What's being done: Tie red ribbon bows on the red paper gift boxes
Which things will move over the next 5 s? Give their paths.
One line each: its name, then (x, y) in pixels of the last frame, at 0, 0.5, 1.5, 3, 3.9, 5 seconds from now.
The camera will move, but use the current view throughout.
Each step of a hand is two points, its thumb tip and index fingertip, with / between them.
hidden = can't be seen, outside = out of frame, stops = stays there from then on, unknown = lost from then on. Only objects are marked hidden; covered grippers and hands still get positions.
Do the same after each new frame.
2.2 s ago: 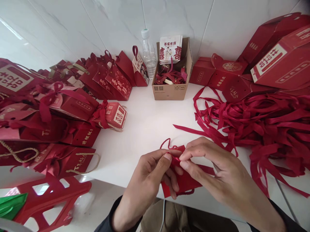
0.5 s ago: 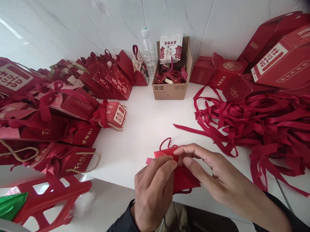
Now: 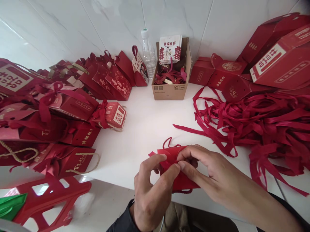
left hand: (165, 167)/(178, 166) (163, 168)/(174, 166) (160, 174)/(165, 176) (161, 171)/(166, 176) (155, 165)/(157, 162) (165, 169)/(164, 167)
right hand: (177, 160)/(179, 168) (179, 158)/(180, 166) (188, 150)/(190, 157) (183, 152)/(181, 154) (185, 148)/(183, 151) (182, 149)/(180, 153)

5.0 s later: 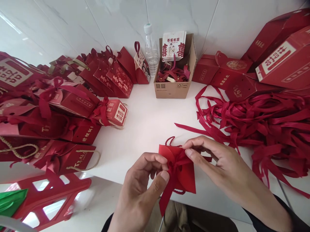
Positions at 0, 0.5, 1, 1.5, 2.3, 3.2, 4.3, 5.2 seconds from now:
left hand: (167, 168)/(166, 167) (158, 174)/(155, 177) (168, 174)/(168, 187) (169, 178)/(168, 184) (170, 178)/(166, 184) (174, 180)/(175, 189) (165, 162)/(168, 161) (160, 158)/(160, 161)
right hand: (185, 148)/(182, 152) (194, 158)/(190, 154) (177, 182)/(181, 199) (176, 182)/(182, 199) (175, 181)/(181, 195) (184, 182)/(186, 189) (183, 191)/(196, 193) (198, 180)/(194, 181)

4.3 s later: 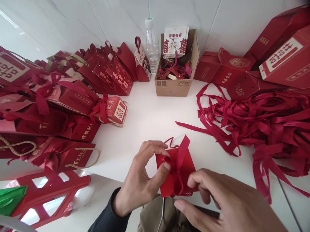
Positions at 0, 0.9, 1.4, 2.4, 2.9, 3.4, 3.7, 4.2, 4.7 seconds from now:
red petal-top gift box with cord handle: (176, 171) (175, 172) (175, 170) (176, 170) (174, 170) (177, 171) (183, 170) stops
red satin ribbon: (178, 168) (175, 168) (175, 166) (177, 167) (173, 166) (176, 168) (183, 166) stops
left hand: (165, 161)/(169, 159) (160, 156)/(161, 159) (155, 152)/(159, 157) (166, 169)/(168, 158) (155, 157)/(157, 158) (163, 168)/(166, 172) (160, 168)/(160, 167) (165, 169)/(162, 153) (167, 167)/(177, 161)
right hand: (184, 189)/(197, 191) (199, 178)/(195, 180) (201, 178)/(197, 176) (196, 181)/(193, 171) (196, 176)/(193, 181) (206, 167)/(205, 168) (210, 162)/(210, 164) (223, 151)/(223, 155) (205, 179)/(203, 173)

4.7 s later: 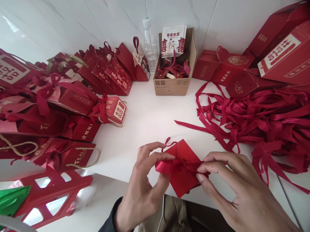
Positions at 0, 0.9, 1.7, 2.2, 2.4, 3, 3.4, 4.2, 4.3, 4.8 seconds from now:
red petal-top gift box with cord handle: (182, 168) (181, 171) (180, 169) (180, 169) (179, 170) (179, 171) (179, 171) (178, 172) stops
red satin ribbon: (182, 165) (173, 165) (178, 169) (180, 167) (179, 167) (174, 168) (172, 165) (173, 169) (172, 169) (170, 167)
left hand: (165, 165)/(175, 160) (175, 165)/(175, 163) (169, 164)/(174, 164) (164, 163)/(164, 162) (157, 168)/(166, 170) (157, 166)/(164, 165) (159, 161)/(164, 165) (162, 164)/(163, 162) (161, 164)/(162, 160) (159, 163)/(161, 159)
right hand: (202, 176)/(201, 171) (178, 168)/(175, 171) (192, 167)/(189, 163) (197, 169)/(194, 169) (191, 164)/(184, 160) (185, 163)/(179, 165) (181, 160)/(177, 166) (178, 165)/(174, 171) (179, 165)/(176, 171) (178, 163)/(171, 164)

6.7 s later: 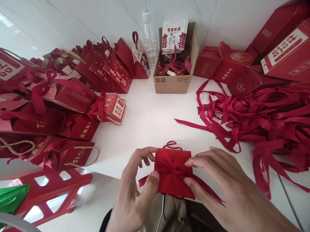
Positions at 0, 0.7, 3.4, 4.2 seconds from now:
red petal-top gift box with cord handle: (174, 172) (176, 173) hidden (91, 118)
red gift box with white double-happiness label: (290, 52) (290, 52) (290, 52) (202, 116)
left hand: (152, 167)/(158, 156) (158, 169)/(164, 159) (161, 119)/(161, 111) (178, 133)/(162, 108)
right hand: (190, 171)/(187, 170) (197, 170)/(197, 174) outside (242, 103)/(230, 119)

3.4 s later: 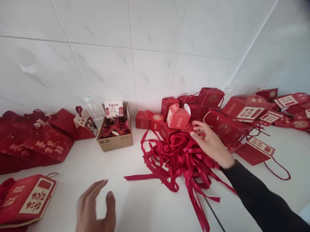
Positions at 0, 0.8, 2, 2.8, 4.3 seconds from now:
red gift box with white double-happiness label: (178, 117) (146, 171) (117, 219) (122, 216) (117, 220)
red satin ribbon: hidden hidden (142, 195) (131, 204) outside
left hand: (107, 192)/(106, 181) (126, 202)/(105, 179) outside/(120, 209) (120, 210)/(130, 206) (86, 222)/(94, 231)
right hand: (191, 130)/(192, 124) (158, 159)/(160, 170) (148, 195)/(142, 204) (135, 199)/(127, 183) (106, 209)/(104, 223)

